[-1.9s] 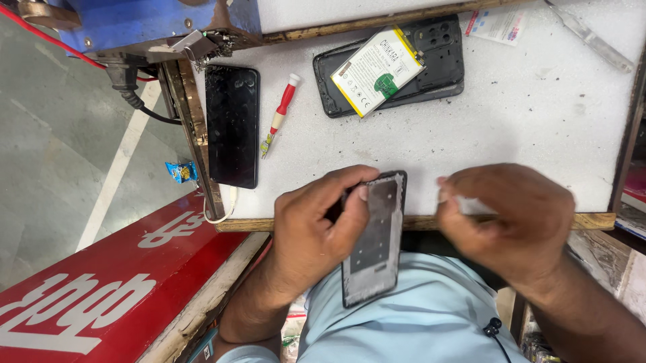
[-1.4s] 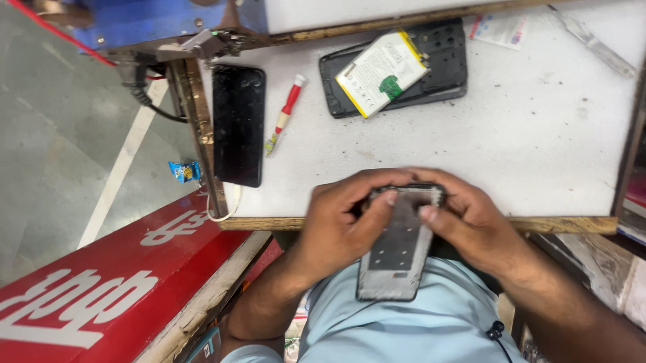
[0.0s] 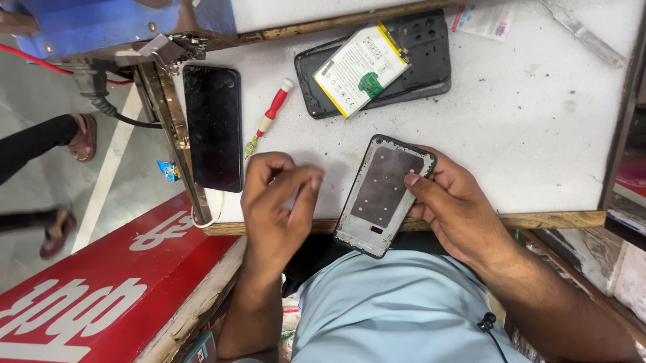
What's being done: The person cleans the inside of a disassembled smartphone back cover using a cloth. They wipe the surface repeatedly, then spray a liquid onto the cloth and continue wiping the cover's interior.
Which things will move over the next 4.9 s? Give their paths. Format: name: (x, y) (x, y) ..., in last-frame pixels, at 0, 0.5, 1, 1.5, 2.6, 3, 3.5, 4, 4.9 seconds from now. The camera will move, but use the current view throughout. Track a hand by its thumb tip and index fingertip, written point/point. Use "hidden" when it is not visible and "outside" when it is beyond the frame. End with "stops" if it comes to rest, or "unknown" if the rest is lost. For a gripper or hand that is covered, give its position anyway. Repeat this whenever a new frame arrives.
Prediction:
smartphone frame with grey metal interior: (385, 197) (394, 182) (393, 178) (393, 180) (396, 188) (393, 185) (391, 172) (390, 173) (381, 181)
left hand: (310, 179)/(314, 170) (393, 181)/(393, 170) (415, 167)/(411, 149) (422, 173)/(423, 163) (398, 183)/(399, 170) (367, 174)/(359, 168) (411, 168)/(407, 154) (417, 164)/(412, 151) (418, 169)/(413, 158)
right hand: (411, 178)/(396, 166) (410, 180)/(398, 156) (408, 189)/(403, 147) (409, 194)/(406, 153) (407, 196)/(404, 155) (408, 184)/(401, 169) (408, 183)/(396, 167) (405, 187)/(398, 153) (405, 189)/(399, 155)

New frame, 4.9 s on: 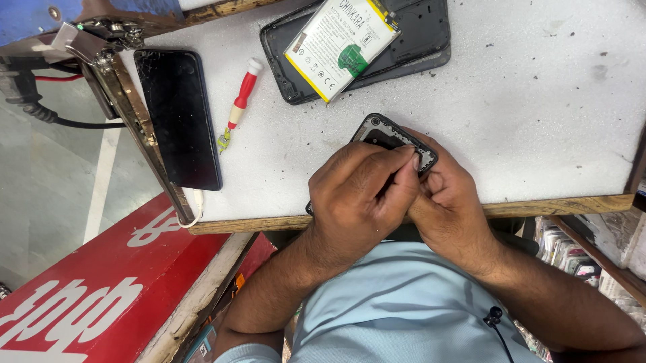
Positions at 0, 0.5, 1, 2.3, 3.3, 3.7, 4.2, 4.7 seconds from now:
smartphone frame with grey metal interior: (373, 171) (374, 174) (374, 173) (373, 172) (392, 168) (383, 165) stops
left hand: (413, 160)/(405, 149) (426, 182)/(428, 159) (414, 171)/(414, 156) (427, 182)/(438, 157) (360, 183)/(363, 158) (426, 150)/(427, 126) (426, 135)/(419, 116) (433, 153)/(432, 131)
right hand: (400, 180)/(393, 139) (395, 183)/(391, 139) (396, 183)/(390, 138) (395, 185)/(388, 139) (442, 158)/(426, 127) (438, 163)/(423, 129) (435, 163)/(420, 128) (437, 167)/(426, 130)

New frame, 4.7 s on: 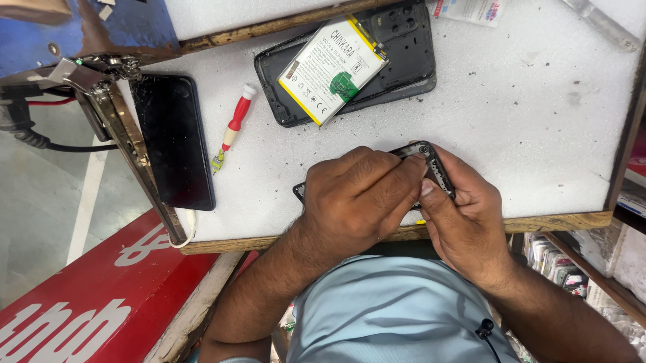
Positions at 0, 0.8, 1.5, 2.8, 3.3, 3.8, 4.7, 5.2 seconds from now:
smartphone frame with grey metal interior: (376, 184) (375, 188) (372, 197) (382, 205) (374, 199) (365, 196) (405, 202) (402, 207)
left hand: (423, 178)/(421, 159) (405, 160)/(394, 168) (274, 189)/(265, 192) (314, 169)/(306, 158) (368, 198)/(363, 188) (424, 235)/(415, 223) (218, 194)/(183, 165) outside
right hand: (428, 188)/(417, 152) (428, 192)/(418, 152) (430, 224)/(436, 187) (421, 244)/(413, 205) (416, 238)/(410, 197) (415, 250)/(411, 201) (468, 226)/(486, 147) (492, 230)/(507, 174)

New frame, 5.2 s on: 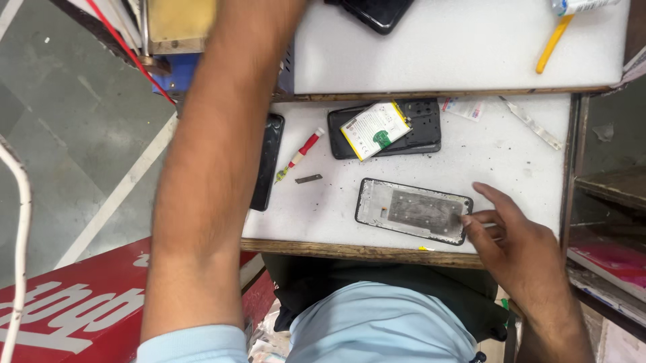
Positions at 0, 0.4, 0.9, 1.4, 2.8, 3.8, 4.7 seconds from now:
patterned beige cloth: hidden hidden (379, 271) (383, 255) (531, 171) (472, 217) (472, 217)
clear plastic spray bottle: hidden hidden hidden hidden hidden (332, 266) (373, 237)
right hand: (469, 227)/(480, 192) (550, 222)/(540, 217) (366, 262)/(333, 231) (368, 262)/(363, 242) (558, 178)/(554, 157) (449, 235)/(455, 191) (445, 241)/(468, 185)

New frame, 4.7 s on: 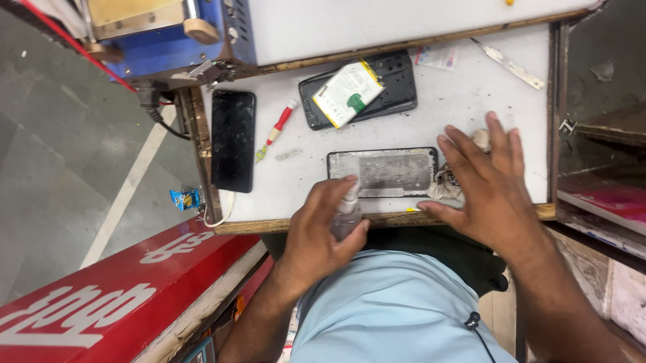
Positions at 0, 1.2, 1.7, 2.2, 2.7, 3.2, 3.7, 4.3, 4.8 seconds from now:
smartphone frame with grey metal interior: (383, 173) (383, 173) (383, 173) (383, 173) (383, 173) (383, 173) (383, 173) (381, 181) (399, 152)
patterned beige cloth: (456, 173) (472, 164) (513, 167) (494, 172) (423, 219) (380, 220) (332, 241) (380, 202) (381, 183)
clear plastic spray bottle: (346, 214) (361, 218) (344, 203) outside outside stops
left hand: (366, 226)/(354, 177) (371, 232)/(376, 196) (370, 204)/(352, 164) outside (386, 221)/(383, 188) (324, 240)/(296, 209) (332, 233)/(334, 230) (373, 193)/(377, 179) (378, 164)/(369, 153)
right hand: (427, 207)/(442, 142) (455, 179)/(458, 135) (525, 161)/(544, 134) (513, 156)/(540, 137) (438, 183)/(410, 182) (410, 193)/(394, 200) (382, 210)/(373, 189) (409, 196)/(413, 167) (412, 146)/(406, 131)

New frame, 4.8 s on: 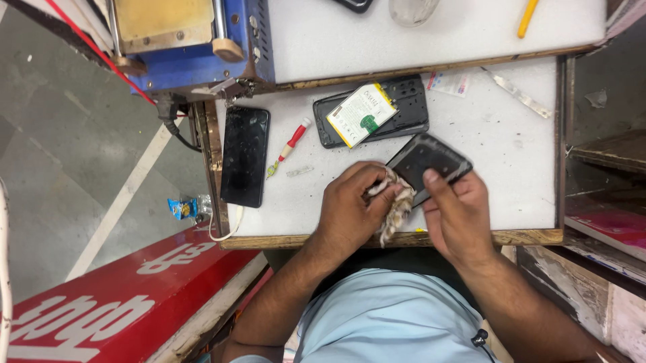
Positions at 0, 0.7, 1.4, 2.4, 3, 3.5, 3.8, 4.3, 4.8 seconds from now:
smartphone frame with grey metal interior: (416, 176) (418, 171) (414, 182) (431, 175) (427, 177) (448, 159) (459, 156) (465, 157) (459, 158)
patterned beige cloth: (394, 204) (407, 145) (390, 164) (438, 229) (441, 236) (449, 241) (454, 241) (462, 241) (464, 241)
left hand: (397, 188)/(388, 177) (392, 176)/(401, 152) (379, 191)/(387, 172) (434, 215)/(448, 194) (428, 233)/(435, 215) (432, 241)/(438, 226) (426, 232)/(429, 215) (443, 234)/(455, 218) (450, 235)/(462, 219)
right hand: (431, 172)/(424, 157) (431, 161)/(425, 145) (423, 165)/(417, 151) (477, 147)/(417, 136) (473, 143)/(409, 140) (520, 121)/(437, 109) (535, 116)/(452, 106) (548, 126)/(462, 107) (540, 133)/(457, 110)

